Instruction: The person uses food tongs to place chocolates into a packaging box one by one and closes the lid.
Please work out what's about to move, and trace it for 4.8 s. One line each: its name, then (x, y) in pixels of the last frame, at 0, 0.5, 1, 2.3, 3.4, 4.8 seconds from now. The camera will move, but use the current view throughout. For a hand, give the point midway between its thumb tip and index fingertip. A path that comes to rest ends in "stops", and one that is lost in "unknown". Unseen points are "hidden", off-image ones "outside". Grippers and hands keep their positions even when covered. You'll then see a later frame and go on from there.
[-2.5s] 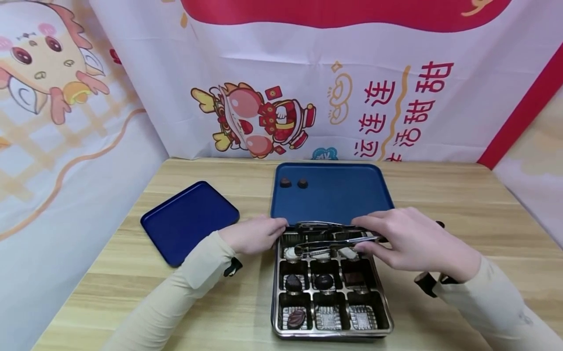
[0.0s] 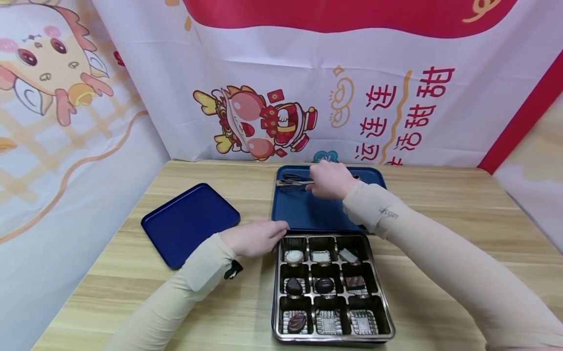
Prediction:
metal food tongs: (310, 180) (307, 181) (313, 187) (345, 196) (381, 207) (389, 278)
heart-shaped dark chocolate: (286, 183) (286, 183) (287, 187) (305, 193) (329, 205) (327, 289)
right hand: (306, 187) (304, 188) (309, 194) (333, 198) (370, 212) (381, 280)

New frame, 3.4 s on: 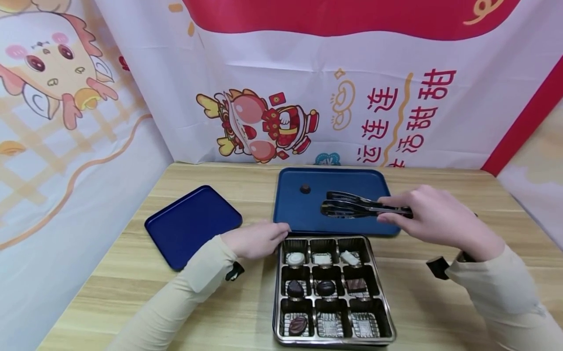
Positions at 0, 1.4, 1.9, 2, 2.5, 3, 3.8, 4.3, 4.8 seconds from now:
metal food tongs: (383, 209) (390, 280) (386, 290) (387, 290) (383, 293) (382, 291) (386, 230) (385, 200) (352, 183)
heart-shaped dark chocolate: (331, 207) (328, 292) (328, 308) (329, 309) (328, 313) (332, 327) stops
right hand: (371, 214) (382, 282) (377, 295) (376, 296) (374, 298) (372, 293) (375, 230) (374, 202) (345, 186)

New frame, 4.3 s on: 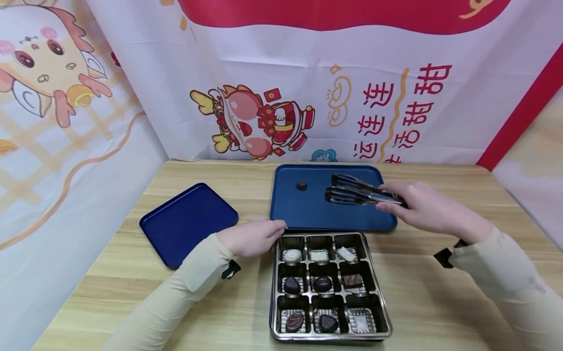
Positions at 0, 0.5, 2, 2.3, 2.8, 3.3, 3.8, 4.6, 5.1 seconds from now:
metal food tongs: (380, 196) (348, 179) (331, 187) (333, 189) (338, 192) (352, 193) (369, 197) (403, 219) (419, 246)
round dark chocolate: (302, 185) (302, 185) (303, 185) (304, 186) (304, 188) (314, 186) (326, 190) (349, 212) (357, 234)
right hand: (370, 199) (341, 183) (327, 191) (330, 195) (333, 199) (344, 196) (363, 199) (397, 222) (412, 248)

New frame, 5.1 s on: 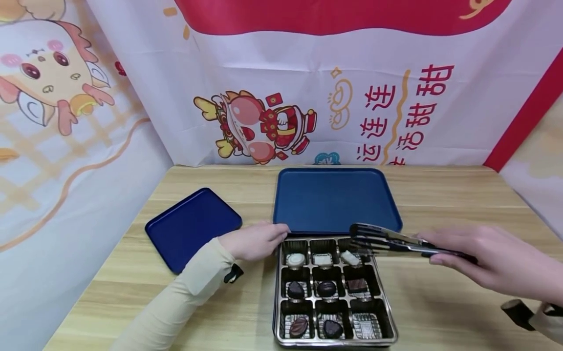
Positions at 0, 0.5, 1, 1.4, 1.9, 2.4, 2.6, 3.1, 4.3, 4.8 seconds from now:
metal food tongs: (424, 249) (432, 285) (433, 301) (432, 305) (428, 298) (424, 272) (426, 250) (419, 207) (411, 202) (407, 203)
round dark chocolate: (360, 237) (364, 287) (365, 308) (366, 317) (363, 327) stops
left hand: (282, 239) (282, 239) (283, 238) (282, 238) (283, 237) (282, 237) (282, 238) (281, 238) (282, 239) (264, 222)
right hand: (417, 251) (429, 286) (429, 305) (427, 311) (424, 301) (421, 274) (418, 251) (414, 212) (406, 201) (398, 201)

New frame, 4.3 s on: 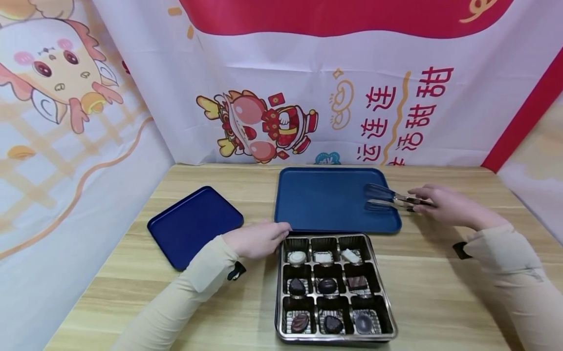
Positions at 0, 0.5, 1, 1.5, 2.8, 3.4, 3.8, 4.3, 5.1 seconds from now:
navy blue square box lid: (195, 227) (195, 227) (195, 227) (197, 228) (199, 217) (224, 186) (276, 182) (318, 201) (340, 195)
left hand: (284, 238) (266, 221) (196, 188) (183, 196) (170, 198) (181, 180) (229, 171) (266, 182) (279, 173)
right hand: (406, 200) (398, 201) (389, 201) (381, 209) (379, 213) (373, 201) (365, 197) (361, 187) (377, 181)

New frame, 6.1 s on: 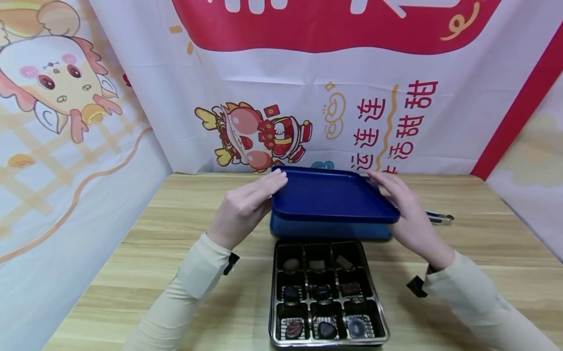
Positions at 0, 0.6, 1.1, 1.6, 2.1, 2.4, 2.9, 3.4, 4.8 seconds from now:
navy blue square box lid: (333, 194) (334, 192) (324, 230) (327, 271) (327, 283) (325, 284) (326, 286) (324, 284) (326, 281)
left hand: (278, 191) (283, 193) (281, 188) (284, 225) (284, 238) (284, 240) (284, 241) (281, 240) (288, 293)
right hand: (363, 188) (372, 190) (360, 194) (348, 228) (344, 239) stops

